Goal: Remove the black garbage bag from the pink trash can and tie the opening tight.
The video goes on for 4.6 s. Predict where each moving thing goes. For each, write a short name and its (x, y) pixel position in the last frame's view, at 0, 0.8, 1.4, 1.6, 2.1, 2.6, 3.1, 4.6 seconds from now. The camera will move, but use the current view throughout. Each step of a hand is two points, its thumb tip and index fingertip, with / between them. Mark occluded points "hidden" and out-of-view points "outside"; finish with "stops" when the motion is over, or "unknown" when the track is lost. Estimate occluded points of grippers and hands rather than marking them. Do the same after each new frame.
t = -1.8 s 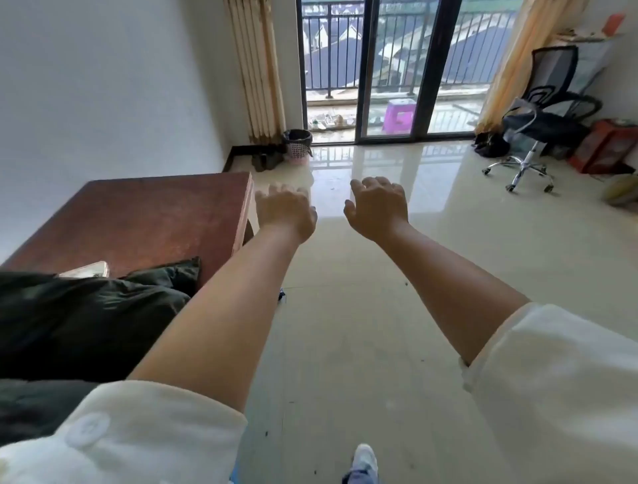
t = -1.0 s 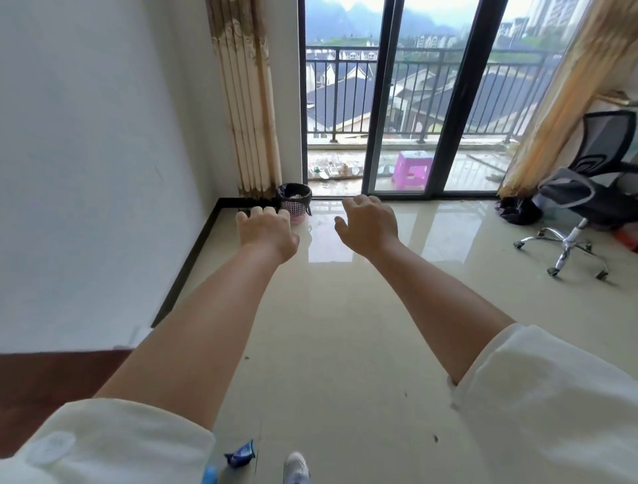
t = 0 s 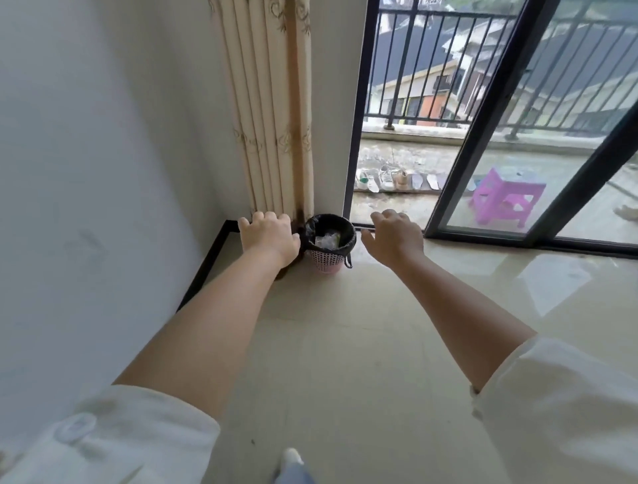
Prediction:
black garbage bag: (329, 236) (329, 236) (329, 236) (328, 236) (327, 234) (329, 236) (328, 233) (374, 247)
left hand: (293, 231)/(278, 225) (305, 191)/(300, 192) (314, 252)/(314, 245) (313, 253)/(312, 248) (316, 246)/(306, 243) (294, 233)/(294, 230) (319, 214)/(319, 211) (377, 189)/(375, 193)
right hand: (365, 228)/(376, 221) (340, 201)/(346, 205) (327, 255)/(329, 249) (328, 254)/(330, 253) (322, 244)/(330, 240) (354, 248)/(359, 244) (356, 211)/(353, 207) (398, 190)/(392, 192)

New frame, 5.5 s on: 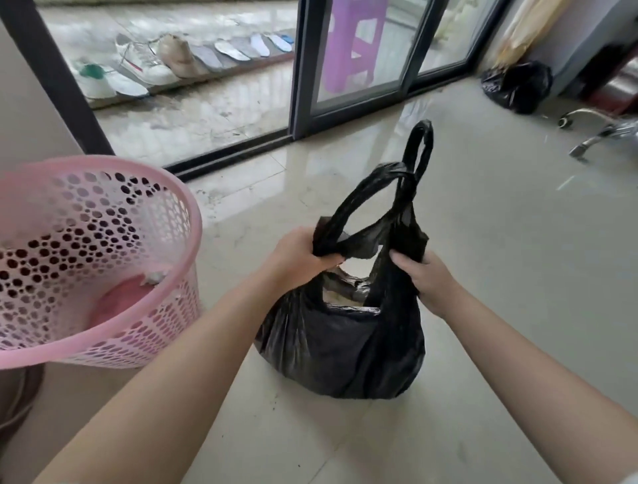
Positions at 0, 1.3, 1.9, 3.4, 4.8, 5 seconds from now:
black garbage bag: (344, 329) (312, 332) (321, 321) (321, 316) (326, 338) (327, 341)
left hand: (343, 254)/(349, 239) (281, 238)/(290, 270) (298, 282)/(297, 273) (252, 205)/(282, 227) (275, 315)/(259, 293) (280, 289)/(278, 289)
right hand: (387, 250)/(375, 253) (305, 285)/(305, 295) (331, 261)/(327, 270) (346, 223)/(353, 243) (391, 271)/(411, 272) (400, 285)/(416, 284)

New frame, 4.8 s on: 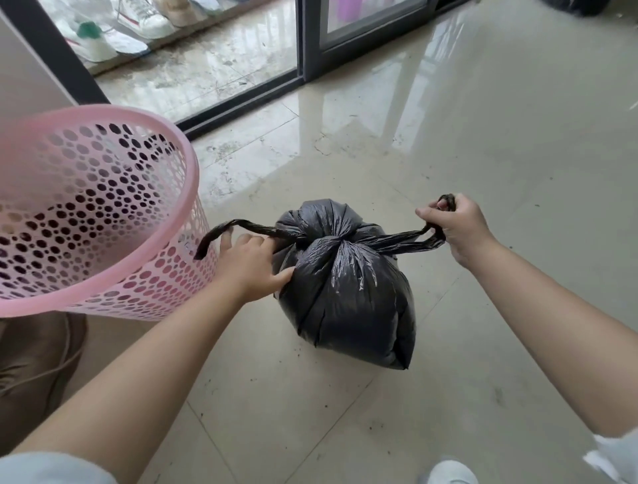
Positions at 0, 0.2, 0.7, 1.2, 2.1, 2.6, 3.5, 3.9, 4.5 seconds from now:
black garbage bag: (344, 284) (345, 287) (359, 280) (375, 296) (366, 313) (363, 315) (371, 294) (349, 266) (369, 294)
left hand: (289, 263)/(273, 243) (291, 235)/(291, 237) (290, 190)/(301, 207) (315, 224)/(318, 246) (363, 252)/(359, 263) (368, 247)/(350, 260) (354, 237)/(378, 240) (346, 228)/(351, 231) (347, 277)/(340, 261)
right hand: (414, 208)/(437, 206) (425, 223)/(444, 221) (422, 196)/(414, 208) (412, 199)/(413, 215) (415, 223)/(421, 226) (428, 213)/(418, 199) (381, 197)/(407, 210) (366, 263)/(375, 283) (372, 267)/(349, 246)

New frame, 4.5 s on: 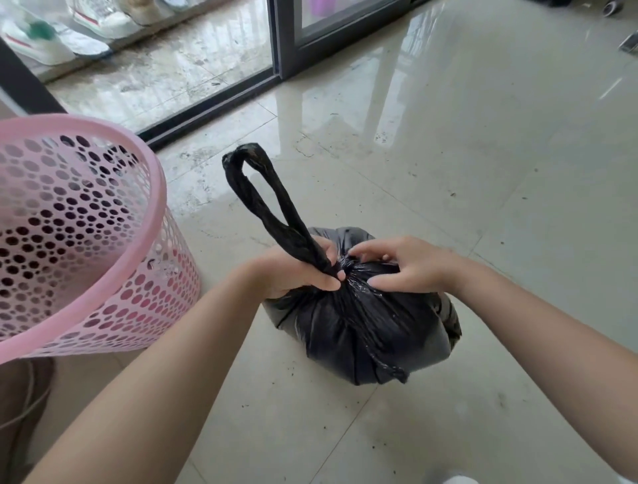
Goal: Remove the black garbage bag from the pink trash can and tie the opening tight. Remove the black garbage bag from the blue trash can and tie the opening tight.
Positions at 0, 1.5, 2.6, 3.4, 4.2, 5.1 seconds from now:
black garbage bag: (364, 311) (352, 333) (336, 335) (345, 334) (466, 186) hidden
left hand: (340, 294)/(330, 278) (327, 278)/(331, 272) (283, 250)/(272, 280) (276, 226)/(266, 236) unknown
right hand: (366, 280)/(339, 258) (345, 269)/(329, 254) (379, 309)/(372, 308) (352, 291)/(350, 276) unknown

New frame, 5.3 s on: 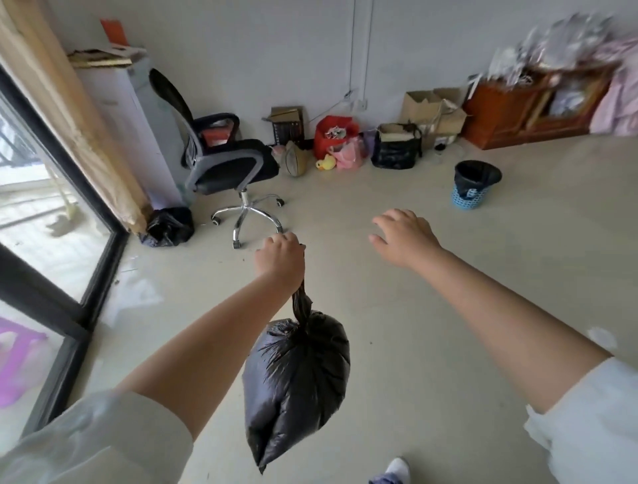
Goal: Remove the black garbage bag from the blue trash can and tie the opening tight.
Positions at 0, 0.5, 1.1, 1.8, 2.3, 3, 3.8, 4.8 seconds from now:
black garbage bag: (296, 379) (386, 247) (425, 196) (447, 173) (430, 184) (420, 195) stops
left hand: (299, 243)/(283, 239) (411, 158)/(396, 161) (449, 117)/(438, 121) (460, 119)/(453, 124) (441, 149)/(438, 151) (466, 154)/(463, 152) (500, 179)/(494, 179) (484, 178)/(481, 179)
right hand: (371, 233)/(375, 220) (457, 157)/(457, 154) (488, 120)/(486, 119) (488, 115)/(485, 117) (462, 142)/(460, 144) (482, 144)/(479, 146) (508, 173)/(503, 174) (488, 176)/(487, 179)

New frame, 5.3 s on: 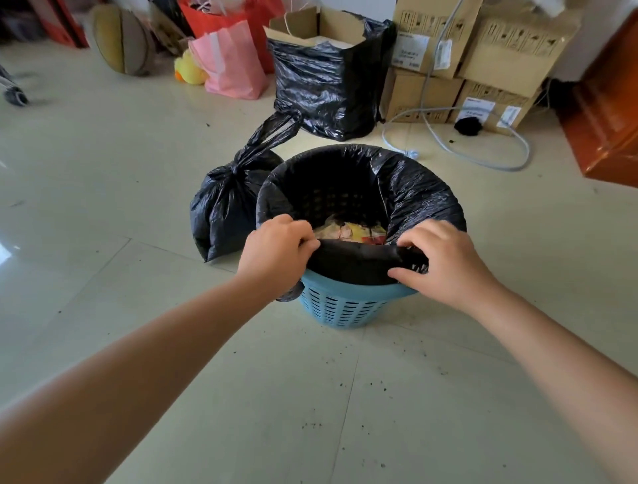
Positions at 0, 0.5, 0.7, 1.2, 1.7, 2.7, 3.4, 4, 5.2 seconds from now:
black garbage bag: (359, 215) (359, 213) (358, 214) (359, 215) (369, 213) (360, 210) (356, 207) (174, 97) (112, 314)
left hand: (317, 230)/(311, 238) (333, 256)/(305, 254) (282, 245)/(281, 234) (242, 221)/(254, 215) (285, 177)/(284, 188) (300, 141)/(275, 112) (256, 77)/(278, 104) outside outside
right hand: (389, 272)/(400, 245) (473, 231)/(470, 221) (470, 241)/(475, 231) (485, 228)/(470, 226) (454, 170)/(477, 185) (438, 93)/(451, 80) (422, 59)/(406, 77) outside (97, 194)/(83, 209)

